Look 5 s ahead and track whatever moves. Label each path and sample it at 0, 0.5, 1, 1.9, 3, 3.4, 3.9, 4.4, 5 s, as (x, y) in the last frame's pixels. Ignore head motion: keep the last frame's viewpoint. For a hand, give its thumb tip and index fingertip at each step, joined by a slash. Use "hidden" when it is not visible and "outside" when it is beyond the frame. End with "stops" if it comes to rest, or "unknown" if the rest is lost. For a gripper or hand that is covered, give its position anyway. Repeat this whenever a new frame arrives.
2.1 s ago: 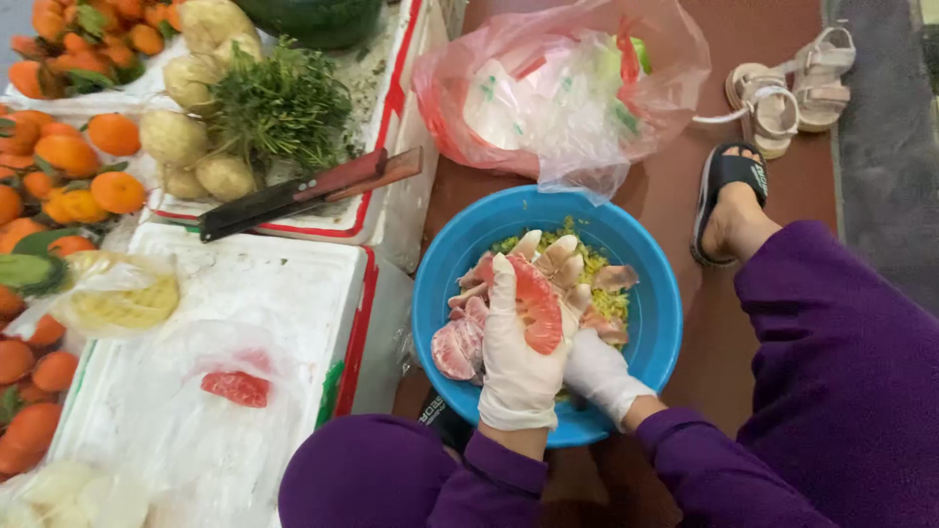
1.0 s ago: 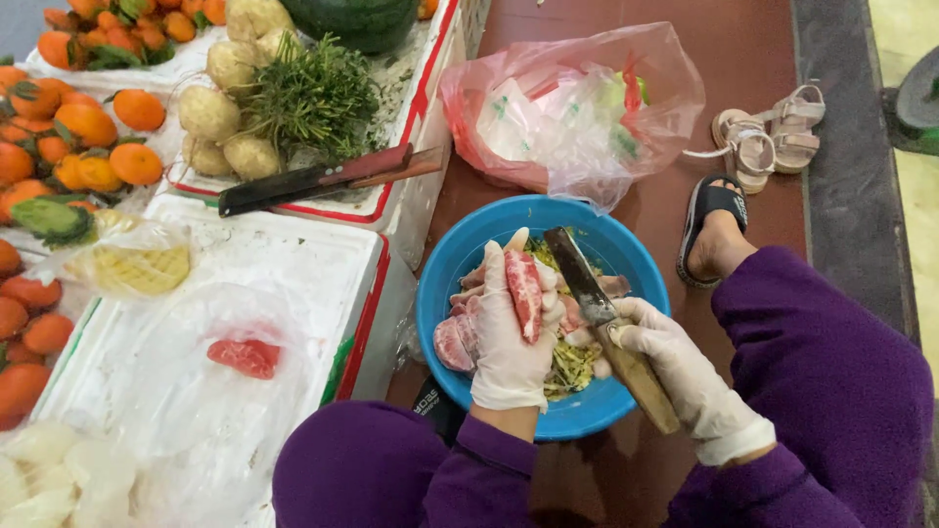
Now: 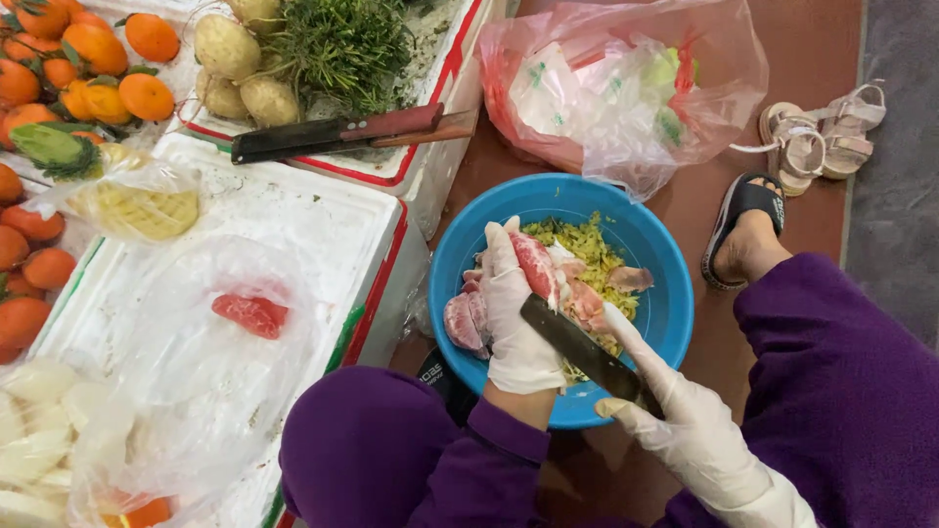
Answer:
peeled red pomelo segment: (536, 267) (553, 273) (563, 267) (563, 280) (566, 271) (570, 267) (582, 299) (570, 280) (598, 289)
dark-bladed knife with wooden handle: (613, 375) (606, 366) (591, 330) hidden (608, 347) (624, 353) (677, 325) (639, 379) (624, 334)
left hand: (490, 233)/(519, 220) (521, 241)/(556, 228) (548, 232)/(580, 224) (534, 228)/(565, 204) (529, 247)/(548, 216) (534, 242)/(557, 215) (571, 245)/(601, 228) (538, 240)/(573, 216) (558, 250)/(588, 224)
right hand: (609, 421)/(614, 322) (595, 405)/(606, 308) (607, 381)/(590, 316) (702, 279)/(671, 227) (585, 390)/(611, 281) (598, 397)/(625, 286) (678, 346)/(631, 276) (628, 428)/(632, 311) (600, 385)/(626, 265)

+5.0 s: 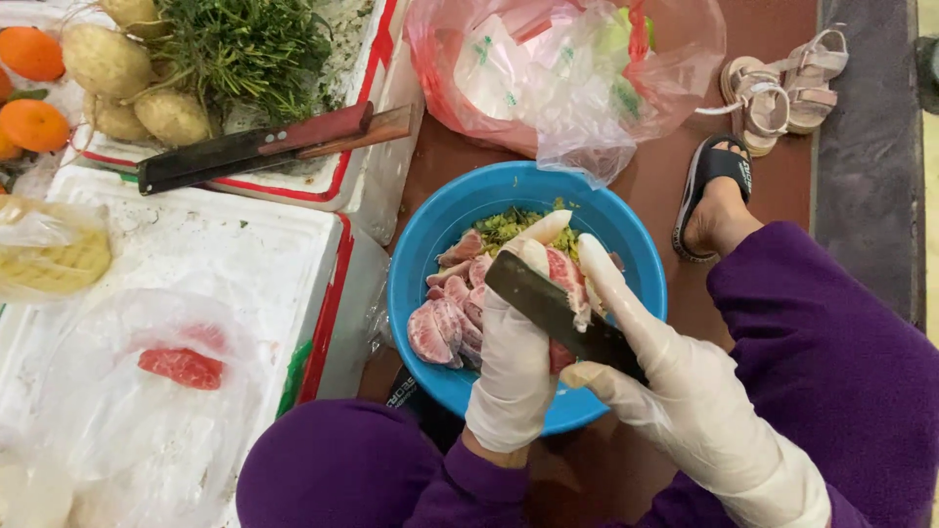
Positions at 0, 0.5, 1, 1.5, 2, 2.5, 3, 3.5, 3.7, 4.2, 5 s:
peeled red pomelo segment: (565, 293) (565, 335) (580, 334) (549, 323) (554, 306) (553, 314) (572, 350) (567, 361) (575, 368) (581, 365) (581, 378)
dark-bladed knife with wooden handle: (599, 337) (608, 340) (689, 298) (663, 384) (627, 399) (616, 399) (625, 350) (630, 388) (632, 388) (679, 412) (631, 382)
left hand: (516, 254)/(549, 218) (551, 266)/(583, 230) (577, 279)/(614, 260) (538, 273)/(575, 245) (519, 272)/(555, 248) (527, 286)/(557, 263) (552, 297)/(564, 250) (561, 316)/(580, 279) (574, 323)/(600, 286) (577, 326)/(613, 303) (590, 325)/(630, 286)
right hand: (577, 394)/(596, 260) (595, 396)/(586, 289) (711, 309)/(644, 260) (646, 448)/(651, 284) (603, 451)/(625, 313) (597, 456)/(601, 305) (611, 413)/(595, 313) (615, 447)/(597, 318) (617, 451)/(596, 328) (672, 429)/(598, 340) (624, 448)/(595, 348)

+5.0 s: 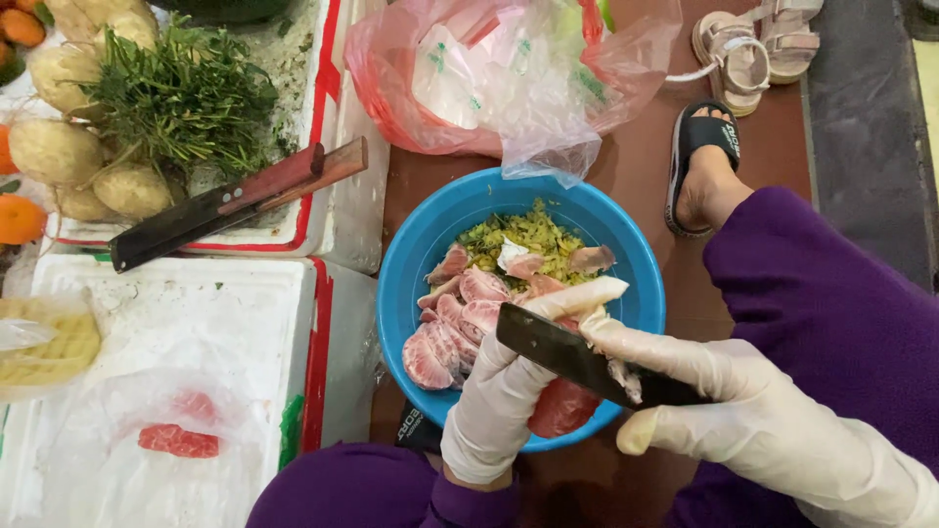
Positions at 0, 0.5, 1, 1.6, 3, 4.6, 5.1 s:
peeled red pomelo segment: (565, 396) (579, 372) (542, 345) (459, 330) (439, 347) (185, 463) (214, 422)
dark-bladed knife with wooden handle: (634, 378) (621, 330) (625, 332) (562, 299) (571, 313) hidden hidden
left hand: (562, 342)/(609, 285) (573, 320)/(584, 297) (521, 294)/(554, 283) (415, 288)/(448, 275) (466, 328)/(429, 284) unknown
right hand: (636, 449)/(592, 347) (619, 394)/(601, 299) (608, 293)/(592, 263) (564, 322)/(583, 244) (583, 332)/(583, 284) (154, 477)/(158, 439) (188, 432)/(173, 395)

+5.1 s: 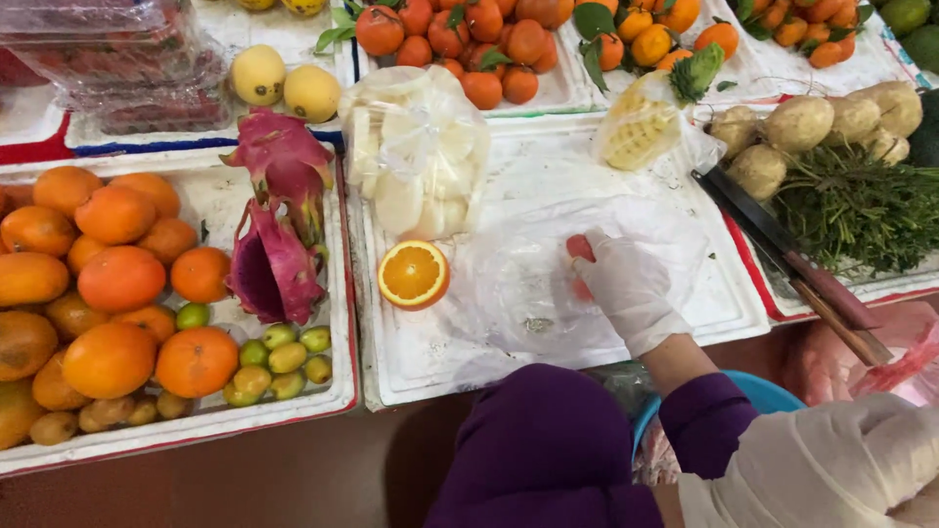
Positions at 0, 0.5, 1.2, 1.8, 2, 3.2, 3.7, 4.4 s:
peeled red pomelo segment: (582, 283) (625, 281) stops
right hand: (574, 265)/(589, 236) (795, 452)/(789, 424) outside outside outside outside outside outside

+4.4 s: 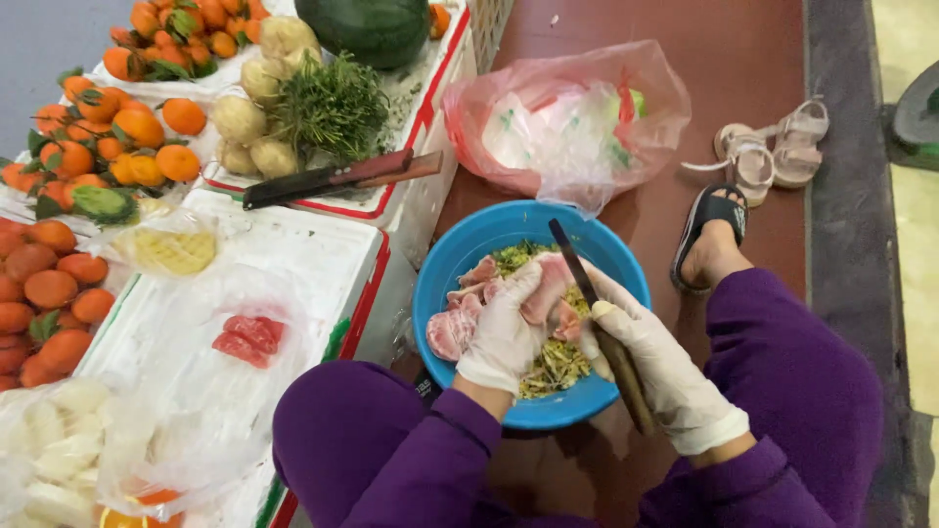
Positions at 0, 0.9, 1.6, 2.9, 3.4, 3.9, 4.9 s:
dark-bladed knife with wooden handle: (599, 323) (521, 357) (480, 320) (533, 326) (560, 330) (569, 312) (565, 333)
pink pomelo segment with membrane: (544, 289) (500, 269) (502, 272) (521, 283) (523, 298) stops
left hand: (543, 269)/(544, 261) (475, 238)/(507, 236) (492, 245)/(515, 238) (498, 259)/(528, 255) (516, 263)/(536, 252) (509, 265)/(530, 251) (509, 266)/(535, 252)
right hand: (595, 309)/(581, 264) (543, 393)/(561, 300) (512, 366)/(531, 272) (553, 380)/(558, 285) (585, 343)/(554, 291) (593, 361)/(599, 272) (574, 383)/(580, 277)

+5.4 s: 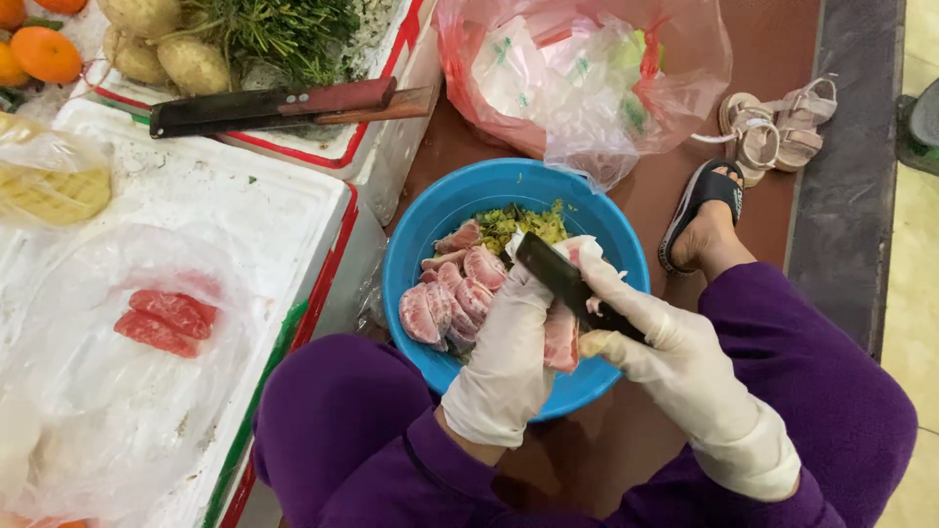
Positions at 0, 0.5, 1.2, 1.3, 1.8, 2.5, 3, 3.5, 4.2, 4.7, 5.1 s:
dark-bladed knife with wooden handle: (596, 308) (683, 275) (568, 372) (568, 372) (568, 372) (568, 372) (568, 372) (568, 372) (568, 372) (568, 372) hidden
pink pomelo segment with membrane: (563, 314) (576, 324) (560, 294) (563, 295) (573, 304) (575, 313) (573, 318) (571, 323) (544, 289) (545, 284) (534, 283)
left hand: (561, 267)/(588, 242) (574, 274)/(610, 263) (561, 252)/(561, 235) (567, 253)/(565, 236) (587, 267)/(578, 245) (586, 275)/(578, 255) (572, 268)/(585, 256) (571, 278)/(578, 258) (548, 255)/(533, 223) (527, 242)/(535, 221) (524, 236)/(513, 221)
right hand: (588, 360)/(587, 271) (701, 264)/(636, 224) (587, 286)/(589, 275) (592, 283)/(596, 261) (603, 290)/(587, 270) (615, 286)/(592, 259) (620, 297)/(600, 280) (607, 297)/(587, 278) (557, 341)/(547, 331) (567, 325)/(563, 313) (546, 327)/(539, 329)

